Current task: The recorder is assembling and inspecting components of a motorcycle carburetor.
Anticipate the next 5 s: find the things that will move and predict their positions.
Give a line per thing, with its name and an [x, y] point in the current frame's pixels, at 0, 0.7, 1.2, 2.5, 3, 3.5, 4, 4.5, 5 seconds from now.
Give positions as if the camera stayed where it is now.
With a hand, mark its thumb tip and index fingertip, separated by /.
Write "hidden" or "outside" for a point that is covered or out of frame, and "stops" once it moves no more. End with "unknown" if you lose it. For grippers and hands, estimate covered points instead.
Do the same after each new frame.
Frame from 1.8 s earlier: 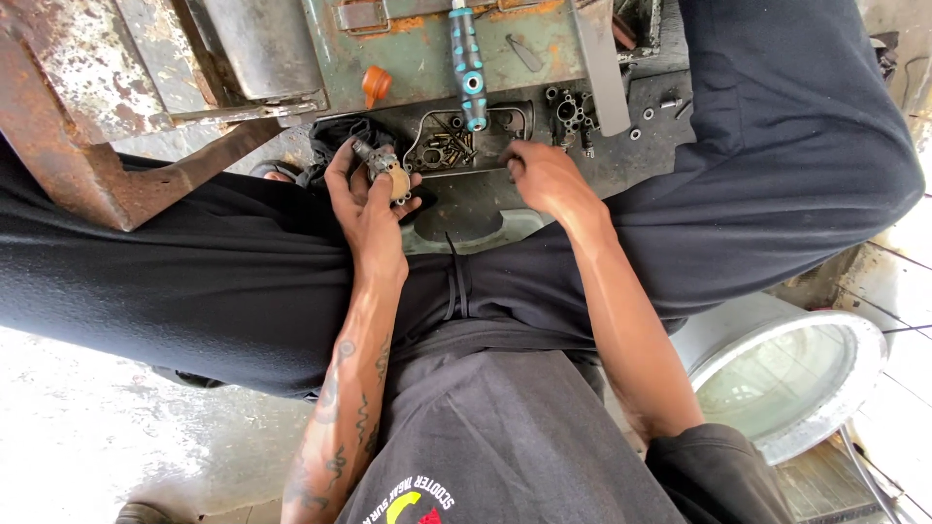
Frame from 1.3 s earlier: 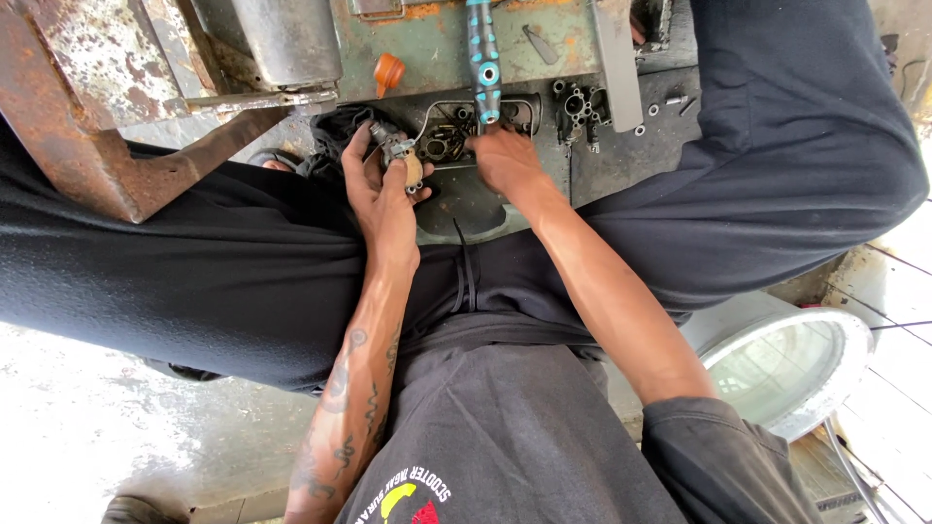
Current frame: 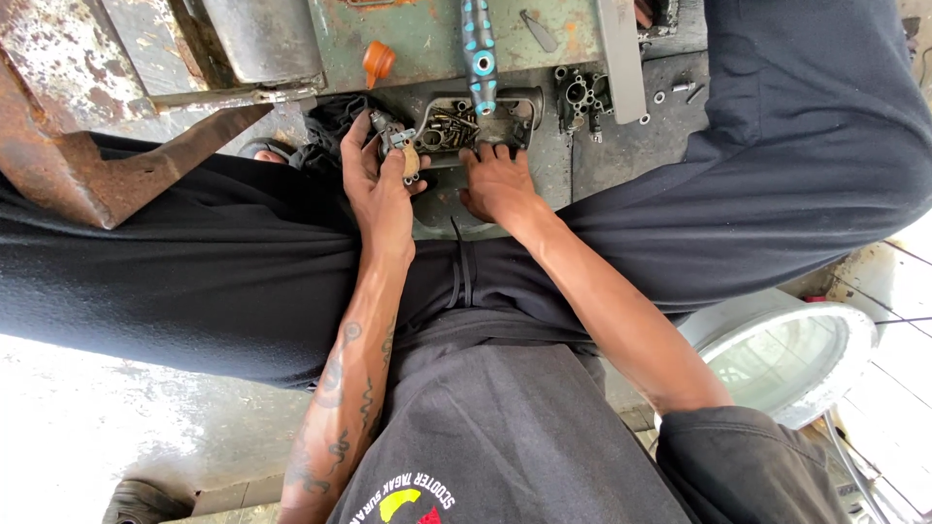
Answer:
blue and black screwdriver: [478, 47] [478, 47] [474, 26] [497, 40] stops
right hand: [460, 192]/[469, 153] [459, 180]/[462, 152] [468, 106]/[464, 107] [459, 163]/[468, 140] [472, 148]/[477, 150] [487, 151]/[480, 148] [460, 158]/[456, 139] [492, 120]/[485, 104] [506, 135]/[482, 117]

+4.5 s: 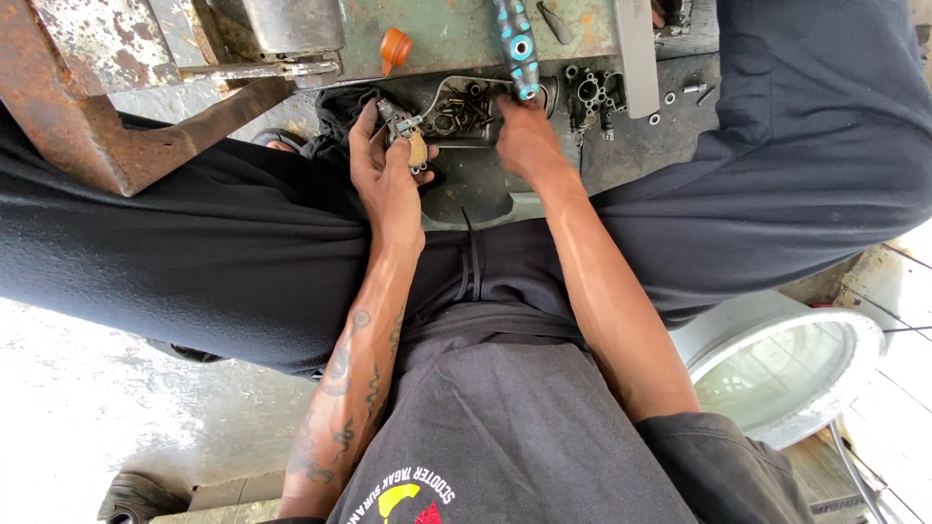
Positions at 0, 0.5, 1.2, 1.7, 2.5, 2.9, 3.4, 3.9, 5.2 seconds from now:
left hand: [403, 147]/[378, 101] [403, 147]/[378, 99] [408, 148]/[382, 105] [415, 150]/[389, 110] [408, 149]/[387, 103] [406, 145]/[385, 99] [405, 143]/[384, 98] [404, 141]/[385, 97] [411, 145]/[396, 96]
right hand: [503, 117]/[496, 102] [517, 133]/[493, 114] [466, 176]/[471, 141] [481, 129]/[484, 123] [473, 128]/[485, 117] [495, 118]/[500, 99] [523, 110]/[522, 120] [469, 118]/[478, 126] [494, 125]/[468, 114]

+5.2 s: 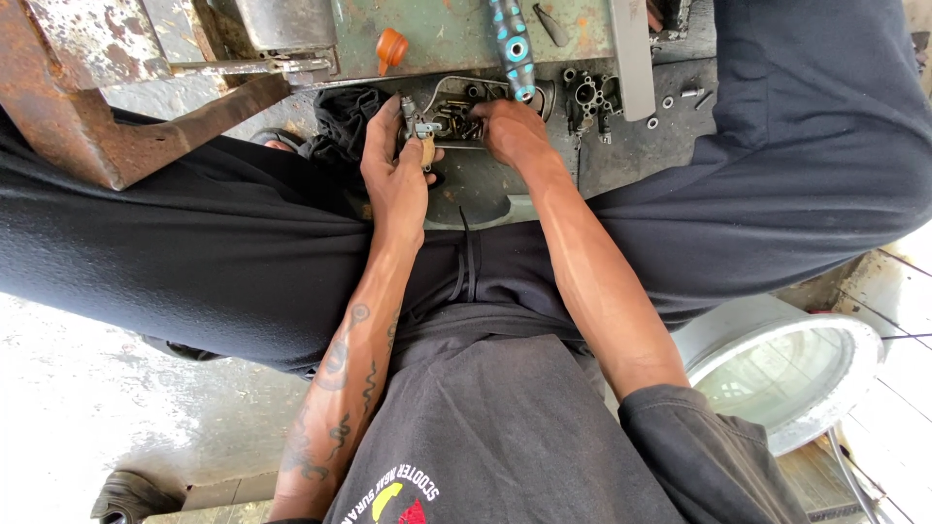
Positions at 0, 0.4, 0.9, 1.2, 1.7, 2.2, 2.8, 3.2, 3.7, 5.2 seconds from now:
carburetor cover with brass disc: [421, 137] [420, 136] [422, 138] [422, 137] [421, 137] [422, 136] [422, 135] [421, 137] [442, 146] [460, 152]
left hand: [415, 147]/[401, 98] [414, 148]/[403, 100] [416, 147]/[403, 101] [416, 148]/[405, 103] [417, 148]/[405, 101] [418, 145]/[406, 100] [413, 143]/[403, 98] [412, 144]/[402, 99] [429, 155]/[423, 96] [439, 136]/[463, 121]
right hand: [499, 128]/[473, 117] [503, 137]/[477, 131] [489, 146]/[491, 142] [478, 147]/[480, 141] [483, 139]/[478, 142] [486, 147]/[472, 142] [478, 134]/[486, 144] [484, 155]/[480, 156] [473, 153]/[471, 134] [481, 126]/[474, 124]

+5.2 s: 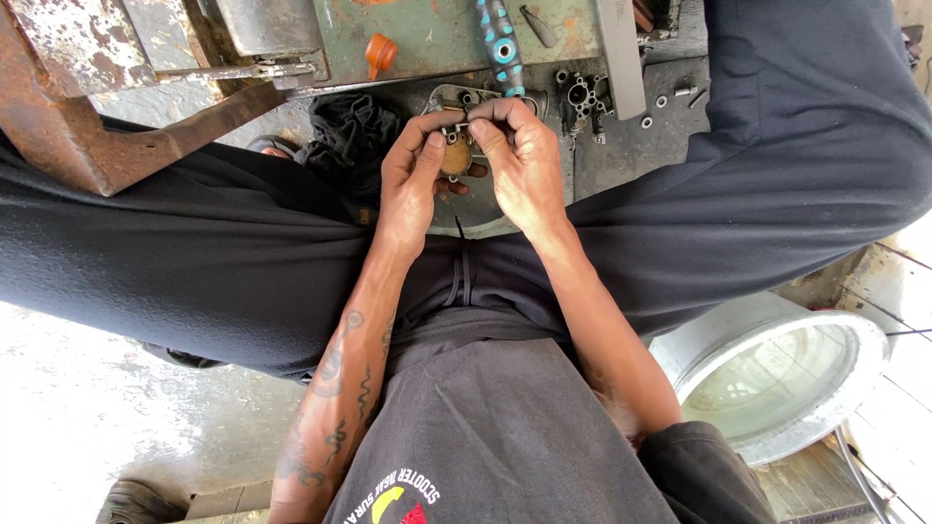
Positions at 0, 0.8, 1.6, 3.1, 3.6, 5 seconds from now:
carburetor cover with brass disc: [454, 150] [456, 149] [458, 151] [462, 165] [461, 156] [383, 140]
left hand: [433, 135]/[456, 119] [443, 136]/[464, 121] [456, 150]/[457, 114] [466, 151]/[468, 142] [452, 147]/[457, 123] [365, 146]/[328, 116]
right hand: [474, 124]/[467, 122] [479, 126]/[470, 126] [485, 123]/[491, 117] [468, 141]/[475, 139] [485, 113]/[477, 90] [447, 134]/[437, 133]

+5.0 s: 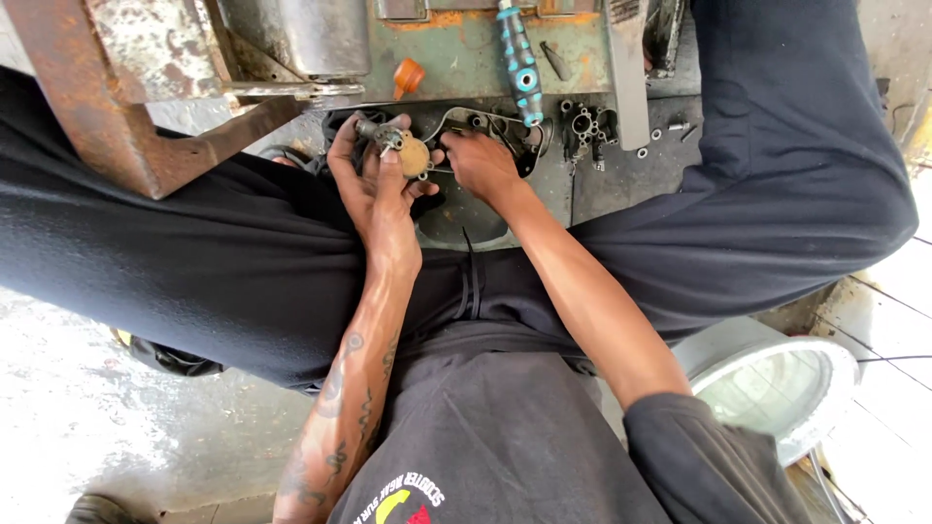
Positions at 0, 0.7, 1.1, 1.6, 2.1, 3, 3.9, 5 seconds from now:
carburetor cover with brass disc: [405, 151] [408, 146] [407, 145] [404, 145] [410, 148] [422, 149] [436, 150] hidden
metal tray of screws: [489, 143] [489, 137] [496, 145] [522, 149] [521, 149] [530, 146] [496, 145] hidden
left hand: [388, 156]/[353, 125] [391, 150]/[355, 117] [391, 149]/[356, 115] [391, 149]/[354, 115] [396, 152]/[364, 117] [407, 148]/[375, 113] [421, 147]/[391, 103] unknown
right hand: [454, 149]/[444, 148] [447, 152]/[454, 149] [467, 169]/[471, 175] [494, 163]/[500, 163] [445, 156]/[446, 147] [482, 171]/[487, 143] [452, 195]/[451, 193] unknown

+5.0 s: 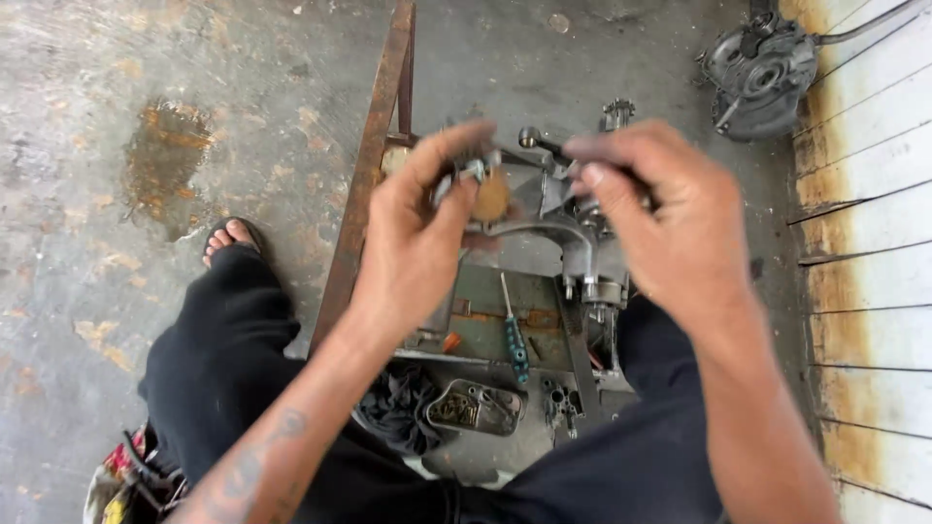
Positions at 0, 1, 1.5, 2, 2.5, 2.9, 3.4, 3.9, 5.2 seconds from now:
carburetor cover with brass disc: [484, 188] [506, 219] [511, 228] [506, 223] [499, 192] [501, 192] [505, 202] [505, 202] [479, 231]
blue and black screwdriver: [514, 336] [514, 336] [514, 336] [514, 336] [514, 336] [514, 336] [514, 336] [514, 336] [516, 241]
small brass screw: hidden [518, 195] [522, 200] [514, 198] [496, 176] [507, 182] [517, 191] [500, 182] [475, 213]
left hand: [472, 190]/[487, 121] [493, 213]/[509, 180] [507, 228]/[514, 185] [494, 234]/[515, 176] [481, 217]/[429, 112] [469, 205]/[433, 122] [462, 193]/[427, 139] [465, 190]/[486, 159] [445, 222]/[457, 195]
right hand: [589, 170]/[572, 151] [535, 212]/[524, 167] [530, 212]/[527, 176] [529, 211]/[530, 190] [504, 245]/[528, 181] [510, 233]/[524, 172] [515, 248]/[525, 185] [504, 243]/[523, 175] [497, 280]/[509, 277]

